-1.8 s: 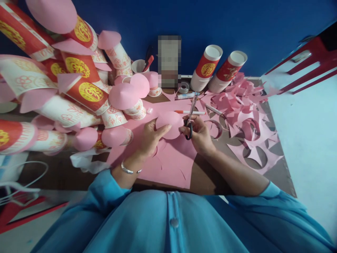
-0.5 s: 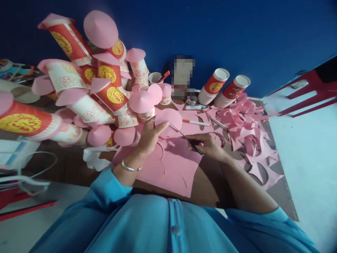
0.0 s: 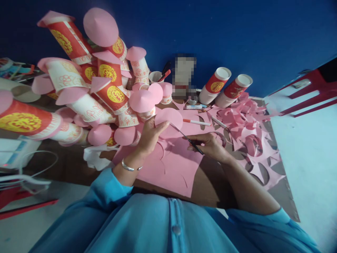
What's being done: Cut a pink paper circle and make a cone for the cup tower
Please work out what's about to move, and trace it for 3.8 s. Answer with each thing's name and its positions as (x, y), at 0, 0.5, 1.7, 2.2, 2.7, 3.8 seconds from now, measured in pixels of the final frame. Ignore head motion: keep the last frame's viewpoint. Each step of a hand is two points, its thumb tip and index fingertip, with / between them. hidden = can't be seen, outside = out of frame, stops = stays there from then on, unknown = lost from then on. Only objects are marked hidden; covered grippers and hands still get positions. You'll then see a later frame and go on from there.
pink paper circle: (169, 122) (169, 122) (170, 123) (170, 122) hidden (173, 128)
left hand: (171, 120)/(170, 115) (172, 119)/(171, 114) (172, 122)/(169, 121) (172, 123)/(169, 122) unknown
right hand: (186, 149)/(181, 138) (186, 148)/(182, 138) (186, 149)/(181, 138) (186, 149)/(181, 139) (186, 147)/(181, 139) (187, 137)/(187, 133)

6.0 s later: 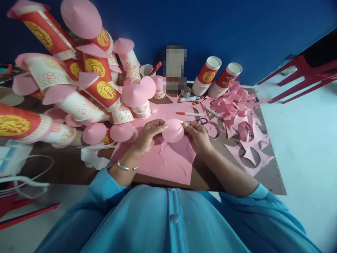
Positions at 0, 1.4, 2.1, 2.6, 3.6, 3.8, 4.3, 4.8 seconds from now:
pink paper circle: (173, 131) (172, 127) (170, 125) (166, 120) (159, 116) (159, 116) (157, 116) (159, 118)
black-handled scissors: (198, 120) (198, 120) (198, 120) (197, 132) (190, 124) (186, 131) (185, 137) (184, 134)
left hand: (169, 126)/(165, 129) (172, 128)/(173, 123) (168, 124)/(171, 121) (164, 123)/(164, 117) (157, 119)/(150, 124) (157, 119)/(150, 123) (156, 118)/(150, 121) (158, 119)/(157, 116)
right hand: (183, 123)/(183, 130) (184, 124)/(183, 132) (185, 122)/(182, 127) (201, 126)/(197, 122) (198, 139)/(186, 126) (199, 133)/(184, 136) (189, 143)/(182, 136) (188, 139)/(181, 134)

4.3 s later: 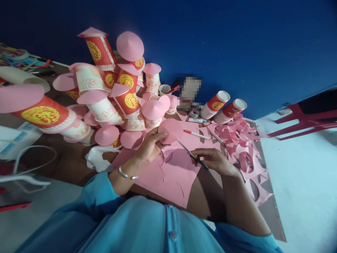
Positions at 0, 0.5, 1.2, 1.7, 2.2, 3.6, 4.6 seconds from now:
pink paper circle: (171, 131) (172, 134) (173, 135) (173, 135) (173, 136) (194, 137) (183, 139)
black-handled scissors: (193, 156) (191, 153) (189, 152) (189, 152) (189, 152) (217, 145) (217, 145)
small pink paper wedge: hidden hidden hidden hidden hidden (175, 144) (163, 148)
left hand: (170, 133)/(162, 134) (172, 134)/(170, 131) (172, 135)/(170, 134) (172, 136)/(171, 132) (173, 134)/(172, 136) (175, 148)/(175, 143) (160, 151)/(160, 149)
right hand: (194, 162)/(188, 154) (193, 158)/(187, 151) (193, 157)/(186, 150) (193, 156)/(186, 150) (192, 157)/(185, 151) (197, 143)/(198, 146) (188, 147)/(187, 147)

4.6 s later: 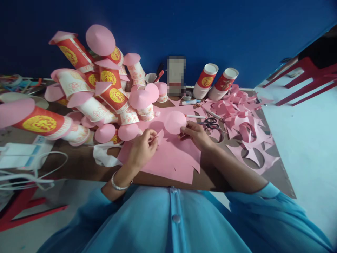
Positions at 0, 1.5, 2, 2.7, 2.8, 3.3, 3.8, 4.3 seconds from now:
pink paper circle: (175, 122) (164, 134) (164, 134) (164, 134) (164, 134) (164, 134) (166, 131) (165, 127)
black-handled scissors: (206, 122) (207, 121) (204, 122) (203, 122) (202, 120) (202, 126) (197, 137) (198, 131)
small pink paper wedge: (160, 136) (141, 157) (146, 165) (153, 175) stops
left hand: (156, 138)/(156, 137) (143, 166)/(147, 166) (160, 170)/(171, 168) (147, 171)/(158, 169) (148, 177)/(159, 170) (162, 149)/(166, 143) (165, 139)/(167, 129) (169, 138)/(169, 136)
right hand: (180, 128)/(182, 129) (199, 129)/(193, 125) (209, 125)/(204, 121) (213, 122)/(207, 119) (213, 121)/(208, 118) (214, 129)/(208, 125) (204, 132)/(199, 129) (192, 102)/(189, 102)

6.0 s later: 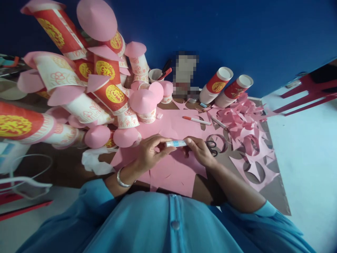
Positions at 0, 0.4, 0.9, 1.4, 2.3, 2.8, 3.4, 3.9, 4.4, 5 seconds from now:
pink paper circle: hidden hidden hidden hidden (168, 136) (169, 138) (169, 139) (168, 142) stops
white and blue glue stick: (176, 143) (176, 144) (177, 144) (177, 144) (194, 133) (194, 133) (204, 126) (183, 137) (174, 141) (172, 140)
left hand: (175, 145)/(172, 142) (176, 146)/(173, 143) (176, 147)/(173, 143) (177, 148)/(173, 142) (169, 144)/(167, 130) (164, 150)/(166, 141) (164, 152)/(169, 149) stops
right hand: (186, 139)/(183, 148) (187, 139)/(185, 152) (188, 144)/(183, 149) (183, 148)/(179, 141) (196, 131)/(195, 131) (195, 131)/(195, 130) (201, 127)/(202, 124) (180, 139)/(181, 136) (172, 144)/(172, 141) (170, 143)/(169, 141)

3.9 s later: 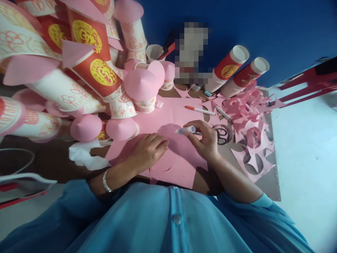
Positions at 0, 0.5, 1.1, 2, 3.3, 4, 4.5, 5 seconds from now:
white and blue glue stick: (187, 130) (177, 134) (175, 133) (180, 129) (175, 133) (188, 126) (174, 133) (182, 129)
right hand: (183, 131)/(185, 129) (174, 136)/(174, 133) (172, 136)/(171, 133) (177, 130)/(177, 129) (173, 135)/(173, 133) (184, 127)/(183, 125) (172, 134)/(172, 132) (179, 129)/(180, 128)

